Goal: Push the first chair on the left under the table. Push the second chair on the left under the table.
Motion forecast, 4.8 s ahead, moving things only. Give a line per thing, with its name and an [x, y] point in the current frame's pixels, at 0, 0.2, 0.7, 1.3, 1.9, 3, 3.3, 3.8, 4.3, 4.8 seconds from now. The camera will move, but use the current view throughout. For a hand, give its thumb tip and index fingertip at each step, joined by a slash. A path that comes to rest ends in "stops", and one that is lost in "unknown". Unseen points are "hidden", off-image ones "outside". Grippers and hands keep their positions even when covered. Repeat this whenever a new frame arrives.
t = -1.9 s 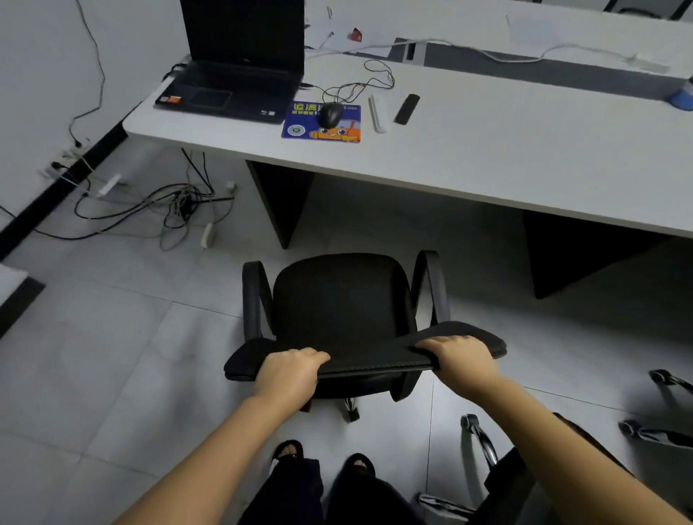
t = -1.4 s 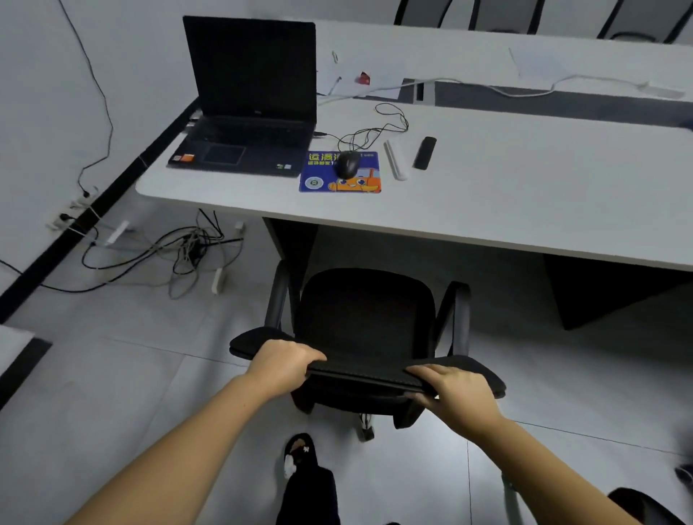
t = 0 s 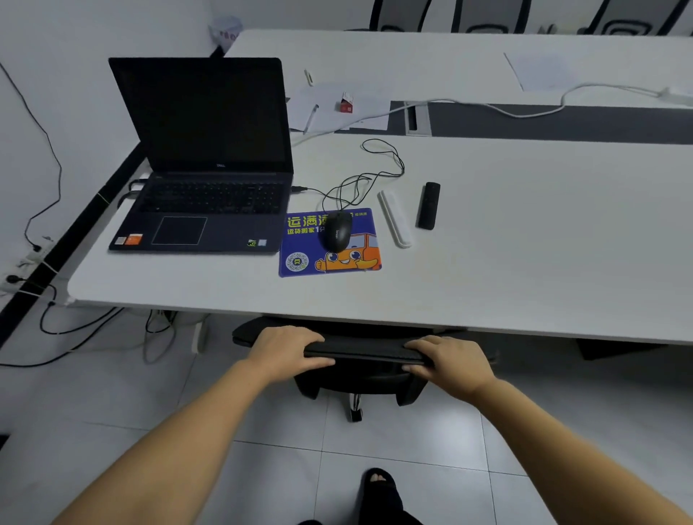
black mesh office chair: [360, 359] [361, 361] [374, 363] stops
left hand: [334, 357]/[326, 336] [327, 365]/[322, 336] outside/[233, 504] outside unknown
right hand: [403, 365]/[405, 338] [402, 371]/[405, 336] outside unknown

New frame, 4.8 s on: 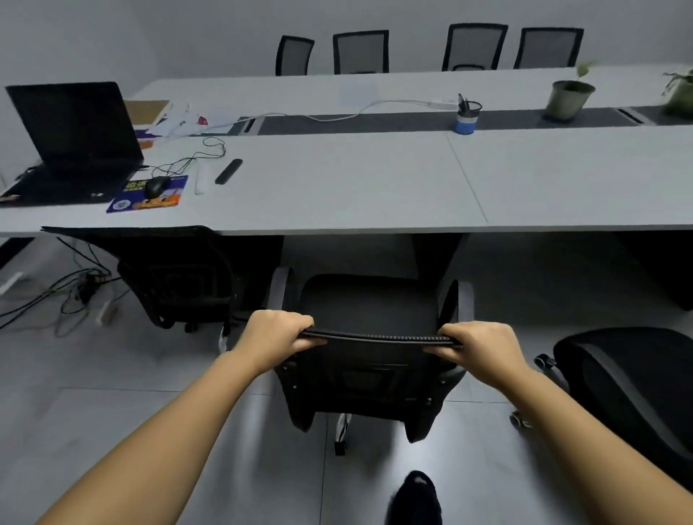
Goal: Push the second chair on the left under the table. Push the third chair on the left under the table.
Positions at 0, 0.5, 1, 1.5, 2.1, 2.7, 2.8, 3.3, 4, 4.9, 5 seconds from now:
black mesh office chair: [366, 355] [369, 298] [362, 268] [361, 265] [390, 265] stops
black mesh office chair: [633, 390] [633, 390] [633, 390] [633, 390] [633, 390] [633, 390] [633, 390] [633, 390] [633, 390] [677, 412] [670, 406]
left hand: [324, 339]/[300, 335] [341, 245]/[323, 247] [336, 210]/[322, 211] [332, 212]/[327, 206] [374, 251]/[383, 223] [524, 385]/[546, 362] [584, 451]/[616, 429] outside outside outside outside
right hand: [427, 344]/[453, 346] [415, 245]/[433, 243] [401, 208]/[421, 207] [404, 206]/[402, 189] [478, 286]/[495, 257] outside outside outside outside outside outside

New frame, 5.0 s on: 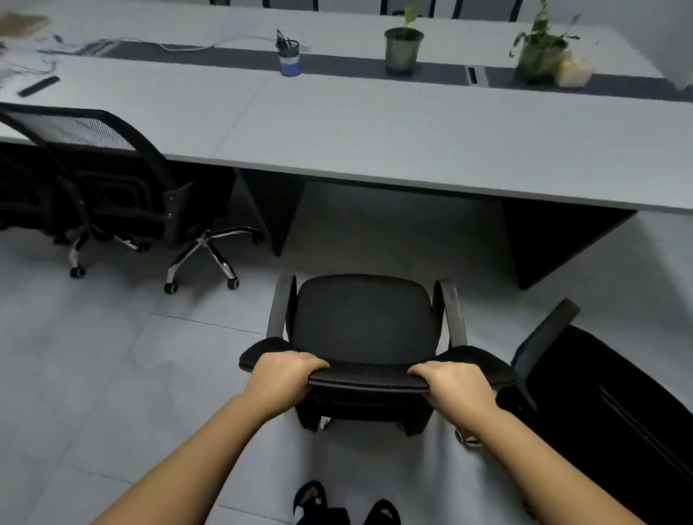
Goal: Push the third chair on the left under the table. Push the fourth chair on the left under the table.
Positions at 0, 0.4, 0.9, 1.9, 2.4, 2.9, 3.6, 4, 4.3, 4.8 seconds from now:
black mesh office chair: [366, 349] [355, 303] [333, 249] [319, 226] [339, 223] stops
black mesh office chair: [612, 411] [612, 411] [612, 411] [612, 411] [612, 411] [612, 411] [612, 411] [612, 411] [612, 411] [688, 459]
left hand: [306, 389]/[325, 372] [308, 291]/[315, 292] [268, 206]/[292, 206] [265, 169]/[280, 170] [234, 146]/[248, 127] [249, 206]/[269, 179] [486, 490]/[532, 469] outside outside [611, 464]/[642, 464]
right hand: [426, 391]/[407, 374] [384, 302]/[380, 293] [339, 216]/[339, 211] [323, 171]/[323, 167] [310, 158]/[319, 135] [345, 277]/[372, 250] outside outside outside outside

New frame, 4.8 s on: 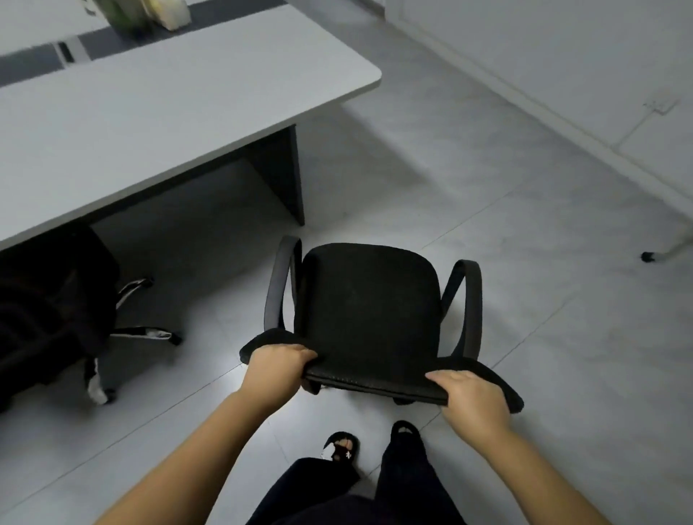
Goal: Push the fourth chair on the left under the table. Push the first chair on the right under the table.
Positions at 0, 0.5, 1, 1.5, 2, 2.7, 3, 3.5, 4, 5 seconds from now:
black mesh office chair: [370, 325] [348, 315] [294, 306] [253, 274] [240, 258] [239, 254] [240, 254] [237, 243] stops
left hand: [291, 402]/[309, 382] [322, 435]/[341, 396] [254, 371]/[270, 347] [163, 277]/[185, 258] [132, 222]/[150, 210] [139, 190]/[145, 180] [129, 189]/[144, 186] [97, 110]/[98, 85] [146, 112]/[147, 85] [425, 46]/[425, 25]
right hand: [446, 425]/[428, 390] [462, 374]/[431, 350] [384, 305]/[361, 295] [279, 232]/[264, 228] [237, 181]/[222, 182] [227, 144]/[213, 152] [222, 148]/[212, 149] [214, 111]/[204, 83] [265, 122]/[265, 87] [495, 60]/[502, 34]

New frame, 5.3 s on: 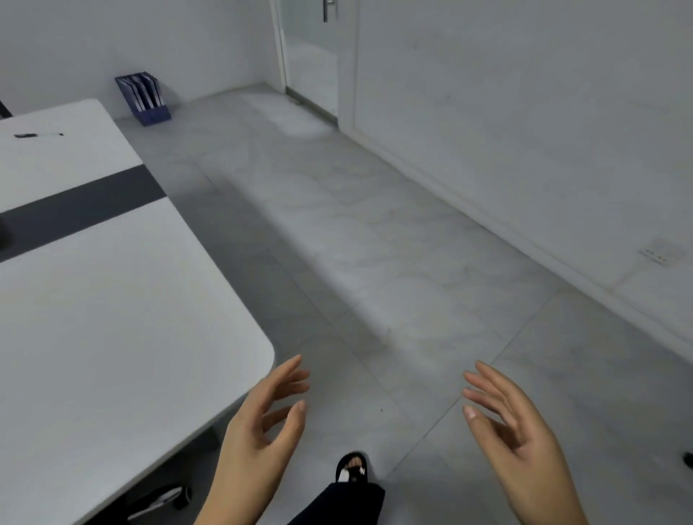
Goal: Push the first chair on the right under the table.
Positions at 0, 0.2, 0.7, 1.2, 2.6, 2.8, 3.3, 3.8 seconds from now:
left hand: [304, 413]/[307, 364] [300, 305]/[299, 271] [311, 155]/[303, 137] [263, 96]/[252, 86] [114, 22]/[104, 6] [90, 19]/[80, 6] [27, 12]/outside outside
right hand: [467, 422]/[471, 371] [440, 297]/[445, 263] [392, 148]/[388, 124] [320, 96]/[314, 78] [151, 10]/[144, 2] [127, 11]/[119, 3] outside outside

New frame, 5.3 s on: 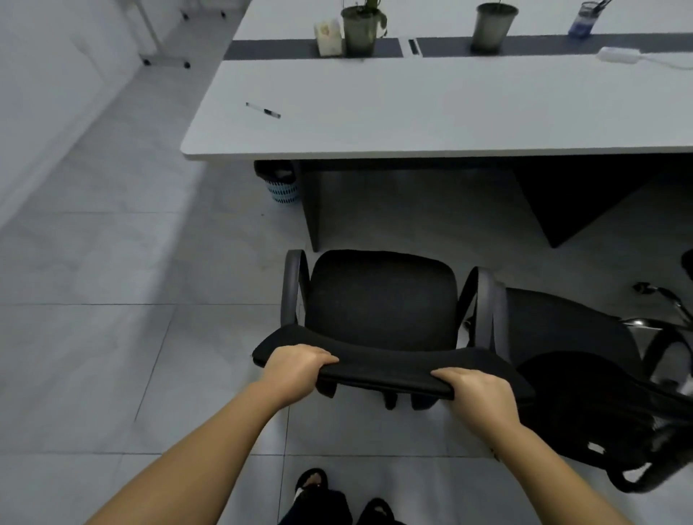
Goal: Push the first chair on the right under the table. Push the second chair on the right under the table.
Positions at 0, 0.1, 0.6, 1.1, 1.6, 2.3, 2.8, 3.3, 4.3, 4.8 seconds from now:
black mesh office chair with black base: [384, 330] [387, 322] [394, 277] [377, 235] [390, 219] [390, 215] [389, 210] stops
left hand: [316, 363]/[342, 350] [319, 348]/[345, 338] [326, 253]/[351, 252] [321, 196]/[342, 196] [353, 165]/[369, 159] [354, 163]/[366, 163] [340, 131]/[345, 115] [343, 223]/[356, 190] outside outside
right hand: [450, 402]/[432, 378] [448, 380]/[431, 358] [437, 285]/[420, 269] [417, 214]/[402, 209] [440, 161]/[426, 164] [439, 163]/[427, 155] [413, 146]/[426, 120] [456, 278]/[483, 246] outside outside

